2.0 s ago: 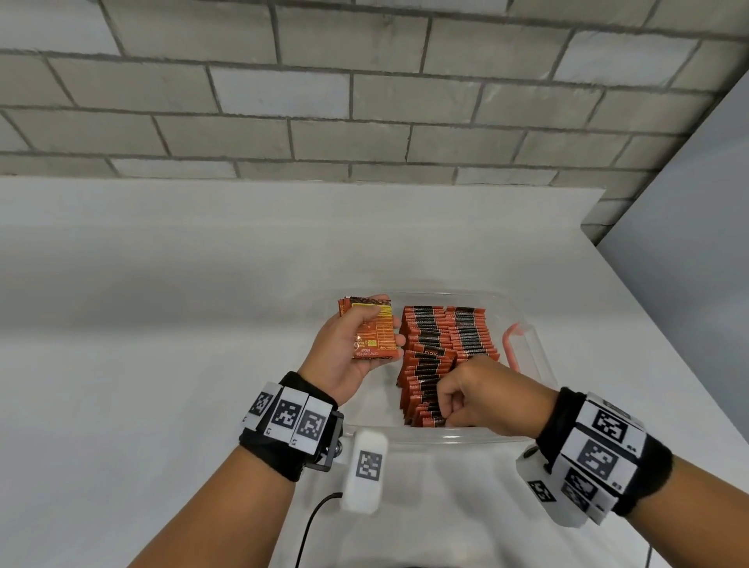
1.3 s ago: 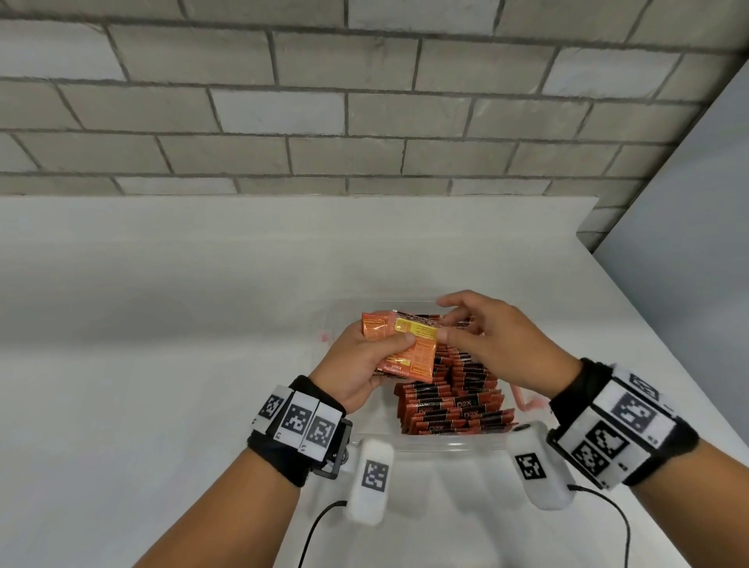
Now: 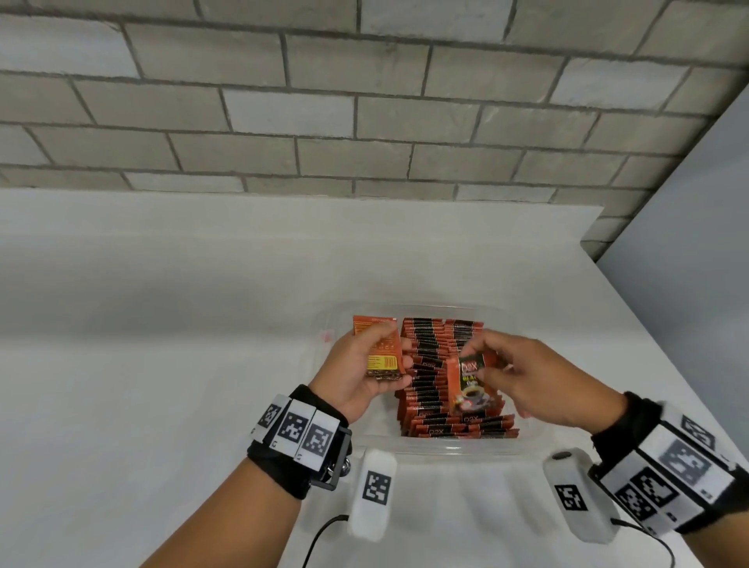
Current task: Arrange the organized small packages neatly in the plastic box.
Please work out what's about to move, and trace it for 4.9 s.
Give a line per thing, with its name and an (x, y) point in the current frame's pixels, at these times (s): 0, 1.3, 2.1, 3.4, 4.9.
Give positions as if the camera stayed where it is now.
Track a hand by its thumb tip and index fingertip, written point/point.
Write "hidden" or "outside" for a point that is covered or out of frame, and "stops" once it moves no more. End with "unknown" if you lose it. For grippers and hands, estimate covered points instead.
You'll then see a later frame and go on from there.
small stack of orange sachets: (379, 348) (391, 355) (422, 357) (381, 355) (367, 361)
left hand: (399, 322)/(404, 327) (409, 331)/(417, 335) (433, 332)/(444, 335) (407, 359)/(415, 332) (374, 353)/(385, 346)
right hand: (477, 369)/(460, 363) (499, 419)/(492, 427) (439, 347)/(443, 331) (462, 355)/(453, 347) (445, 430)/(451, 432)

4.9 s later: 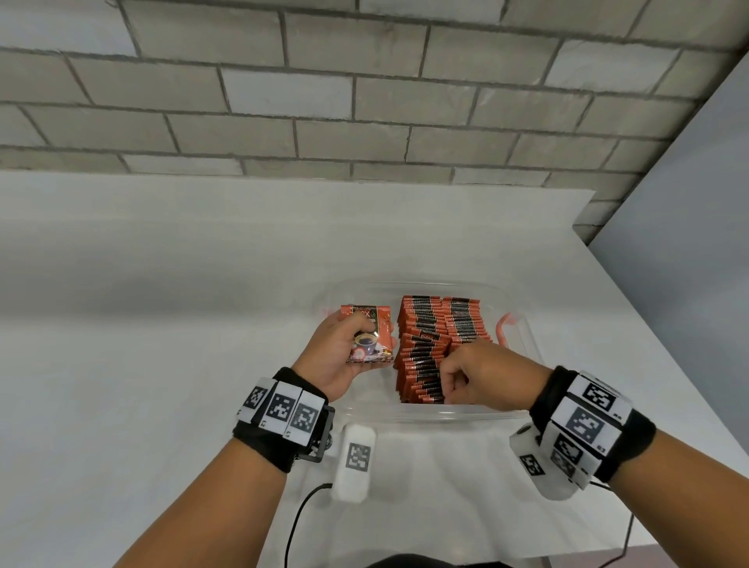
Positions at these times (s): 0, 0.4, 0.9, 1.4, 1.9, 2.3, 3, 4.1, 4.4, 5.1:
small stack of orange sachets: (370, 333) (431, 320) (501, 383) (490, 396) hidden hidden hidden hidden hidden hidden
left hand: (376, 326)/(386, 318) (441, 322)/(443, 305) (413, 309)/(399, 319) (420, 315)/(403, 329) (421, 315)/(414, 329) (421, 315)/(413, 327) (422, 313)/(420, 323) (427, 305)/(428, 334) (428, 304)/(433, 326) (415, 297)/(407, 322)
right hand: (444, 398)/(449, 400) (440, 306)/(433, 280) (503, 369)/(496, 374) (495, 384)/(484, 393) (500, 384)/(498, 396) (498, 388)/(487, 398) (500, 418)/(503, 419) (466, 319)/(463, 335) (466, 317)/(458, 336) (441, 316)/(441, 324)

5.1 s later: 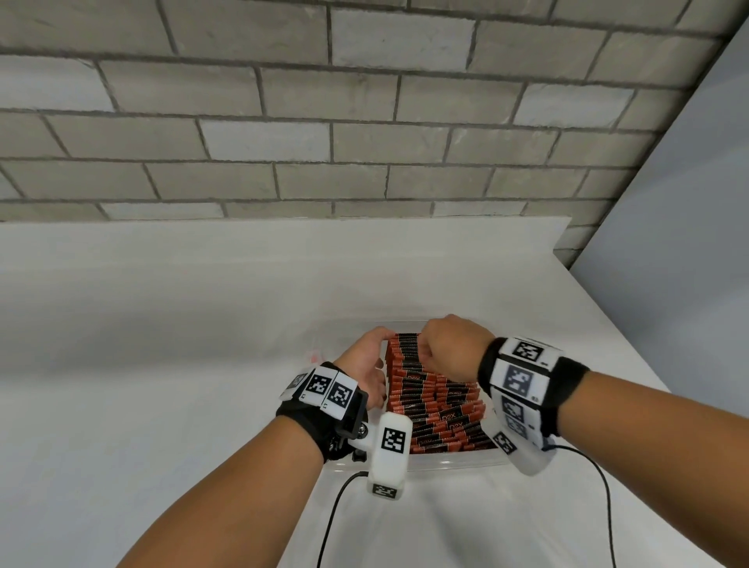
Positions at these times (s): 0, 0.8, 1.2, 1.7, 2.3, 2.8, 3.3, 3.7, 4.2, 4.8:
left hand: (401, 338)/(394, 362) (401, 340)/(407, 365) (393, 330)/(381, 360) (397, 323)/(390, 352) (409, 329)/(423, 348) (403, 314)/(415, 344) (396, 323)/(380, 353) (410, 343)/(419, 369) (399, 336)/(379, 366) (403, 339)/(383, 365)
right hand: (427, 356)/(428, 363) (410, 359)/(409, 366) (427, 325)/(432, 315) (454, 325)/(467, 349) (448, 329)/(440, 361) (453, 312)/(442, 346) (465, 319)/(472, 346) (457, 341)/(457, 364) (461, 402)/(456, 408) (482, 400)/(468, 410)

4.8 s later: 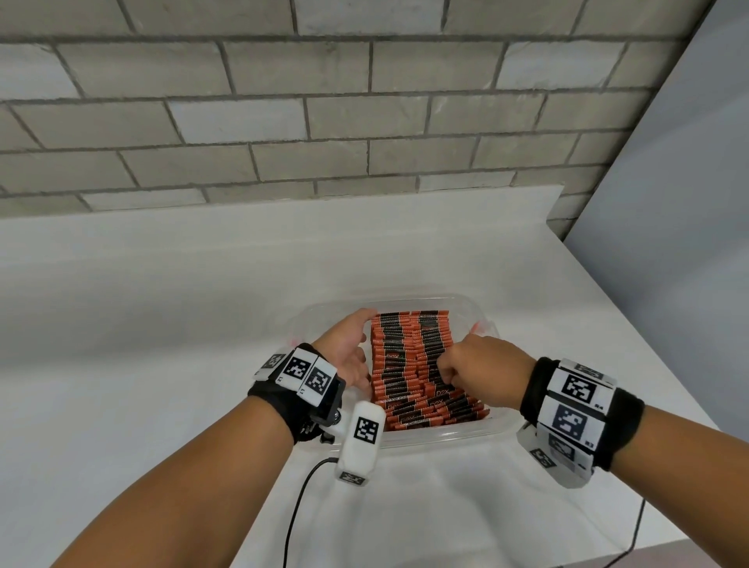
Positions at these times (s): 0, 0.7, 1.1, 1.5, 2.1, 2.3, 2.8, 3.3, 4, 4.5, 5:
left hand: (382, 316)/(367, 343) (378, 315)/(363, 340) (380, 318)/(363, 344) (378, 333)/(357, 368) (384, 340)/(365, 369) (385, 341)/(366, 368) (385, 341)/(360, 373) (399, 343)/(402, 373) (399, 342)/(412, 368) (402, 343)/(415, 371) (408, 349)/(412, 376)
right hand: (461, 373)/(448, 383) (453, 372)/(446, 386) (454, 382)/(455, 391) (471, 378)/(469, 393) (454, 393)/(436, 394) (461, 393)/(453, 398) (439, 347)/(458, 350) (439, 333)/(436, 360) (439, 337)/(428, 365) (439, 338)/(431, 359) (439, 346)/(428, 369)

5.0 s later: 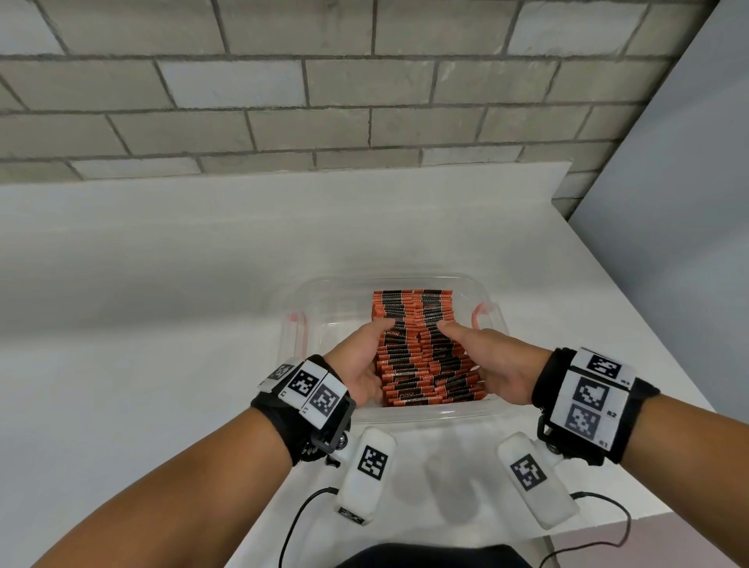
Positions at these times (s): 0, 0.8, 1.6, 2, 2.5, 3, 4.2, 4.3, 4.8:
clear plastic box with red latches: (396, 348) (396, 348) (396, 348) (396, 348) (396, 348) (396, 348) (356, 246) (353, 232) (353, 213)
rows of orange and black sachets: (421, 348) (423, 353) (421, 352) (420, 351) (419, 352) (374, 237) stops
left hand: (408, 324)/(411, 350) (399, 330)/(396, 354) (380, 298)/(369, 319) (381, 274)/(375, 304) (387, 271)/(400, 304) (344, 272)/(356, 290) (291, 279)/(279, 267) (291, 267)/(277, 254) (292, 242)/(280, 233)
right hand: (438, 322)/(427, 345) (440, 317)/(444, 341) (442, 298)/(437, 328) (446, 278)/(444, 308) (440, 272)/(430, 306) (457, 303)/(458, 311) (442, 270)/(448, 257) (435, 255)/(443, 244) (428, 232)/(435, 222)

